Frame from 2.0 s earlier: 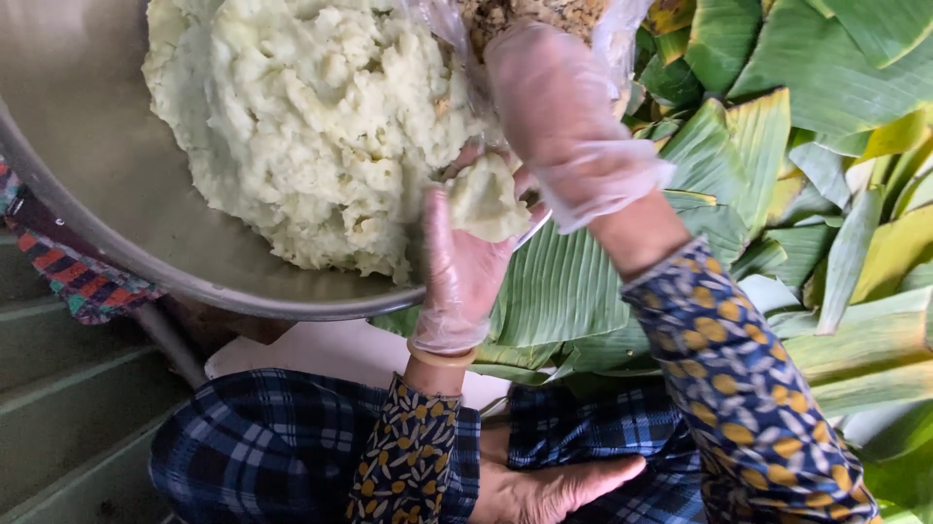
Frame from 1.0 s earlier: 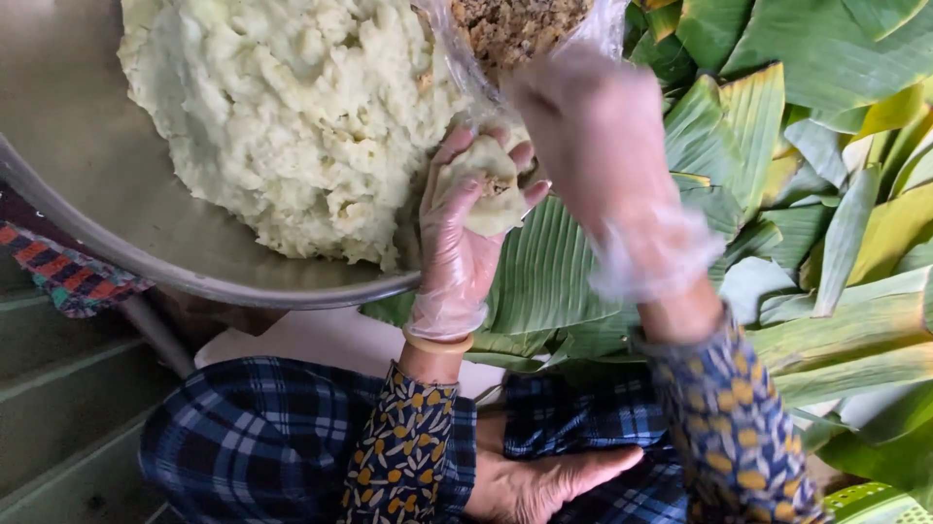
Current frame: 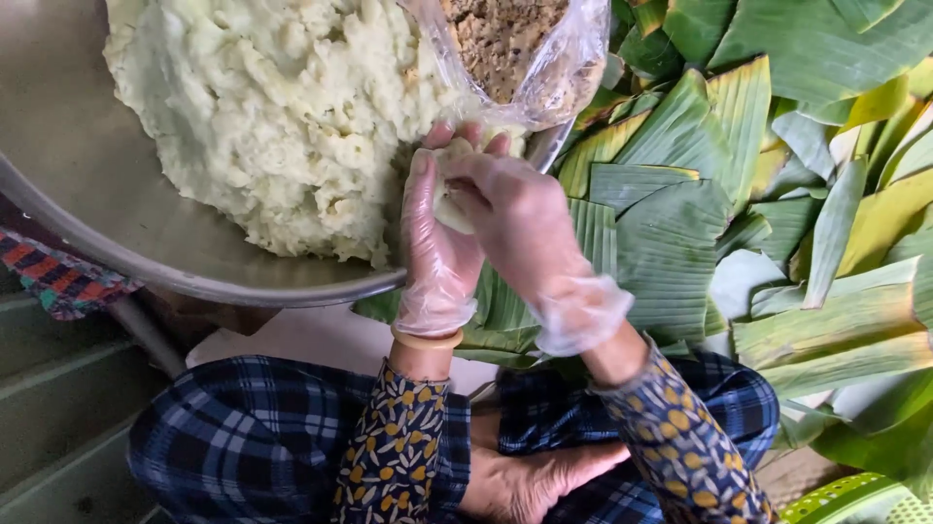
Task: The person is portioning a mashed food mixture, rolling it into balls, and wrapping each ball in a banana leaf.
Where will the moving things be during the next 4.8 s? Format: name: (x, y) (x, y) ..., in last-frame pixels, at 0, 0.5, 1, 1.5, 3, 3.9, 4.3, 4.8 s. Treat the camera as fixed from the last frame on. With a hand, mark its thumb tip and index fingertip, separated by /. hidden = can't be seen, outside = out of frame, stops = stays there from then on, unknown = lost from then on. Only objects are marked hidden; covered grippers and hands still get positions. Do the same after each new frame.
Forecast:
portion of pale green dough: (455, 189) (445, 185) (475, 211) (465, 213) (473, 205) (559, 256) (553, 279) (545, 306)
small rectangular banana leaf wrapper: (580, 245) (580, 245) (580, 245) (580, 245) (580, 245) (580, 245) (549, 258) (607, 266)
left hand: (423, 152)/(448, 139) (424, 146)/(447, 118) (442, 188)/(480, 178) (416, 176)/(438, 125) (475, 194)/(464, 152) (544, 245)/(557, 185) (516, 227)/(495, 202) (551, 226)/(578, 228)
right hand: (449, 196)/(446, 180) (433, 216)/(458, 134) (462, 214)/(470, 157) (470, 221)/(461, 162) (484, 223)/(488, 202) (578, 234)/(560, 215) (546, 249)/(543, 230) (531, 298)/(563, 235)

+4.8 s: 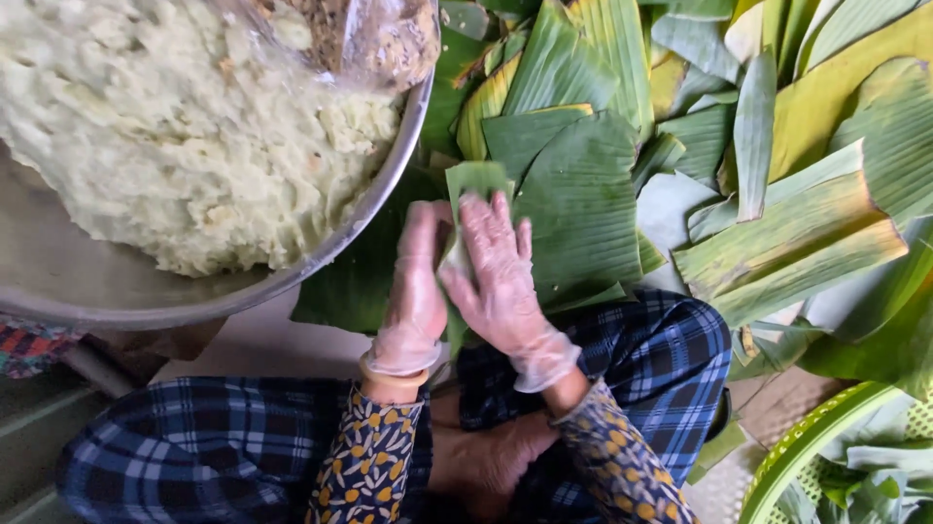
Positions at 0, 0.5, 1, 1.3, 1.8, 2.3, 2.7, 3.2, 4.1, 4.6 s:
portion of pale green dough: (457, 281) (458, 309) (416, 305) (409, 304) (427, 321) (471, 295) (479, 287) (460, 274) hidden hidden
small rectangular banana leaf wrapper: (474, 226) (454, 299) (427, 310) (417, 304) (432, 337) (483, 274) (494, 263) (469, 257) (487, 262) (499, 279)
left hand: (426, 198)/(468, 195) (415, 263)/(448, 255) (378, 268)/(418, 264) (366, 265)/(400, 298) (374, 261)/(398, 247) (435, 214)/(453, 211) (467, 225)/(485, 230) (428, 213)/(450, 219) (443, 241)/(471, 243) (460, 238)/(471, 236)
right hand: (447, 276)/(463, 206) (471, 358)/(459, 280) (386, 240)/(378, 230) (381, 170)/(381, 180) (367, 268)/(357, 277) (456, 298)/(475, 263) (476, 283)/(472, 250) (476, 321)/(474, 262) (486, 301)/(471, 266) (486, 316)/(480, 257)

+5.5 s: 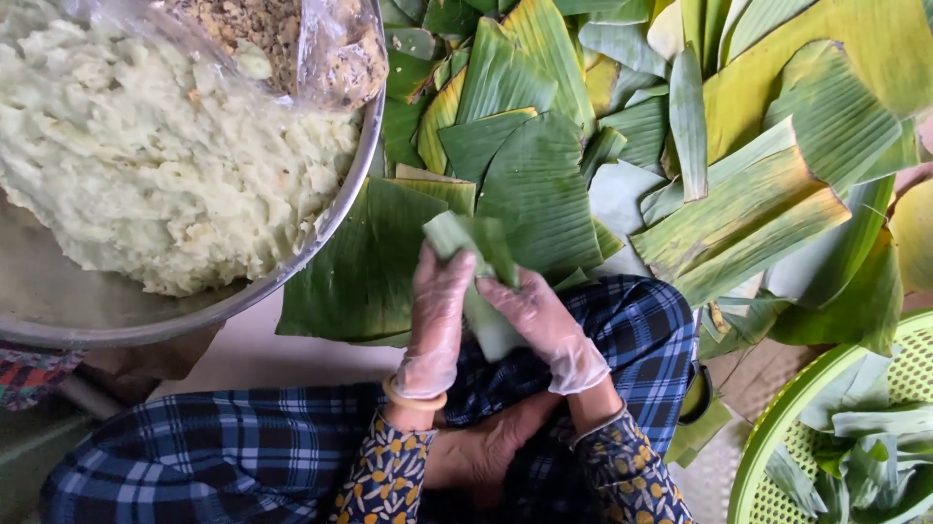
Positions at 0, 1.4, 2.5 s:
small rectangular banana leaf wrapper: (475, 279) (438, 301) (557, 253)
broad dark green banana leaf: (536, 196) (536, 196) (431, 242)
left hand: (479, 244)/(462, 216) (411, 253)/(439, 296) (390, 270)/(361, 248)
right hand: (458, 271)/(457, 267) (437, 321)/(449, 291) (475, 304)/(467, 251)

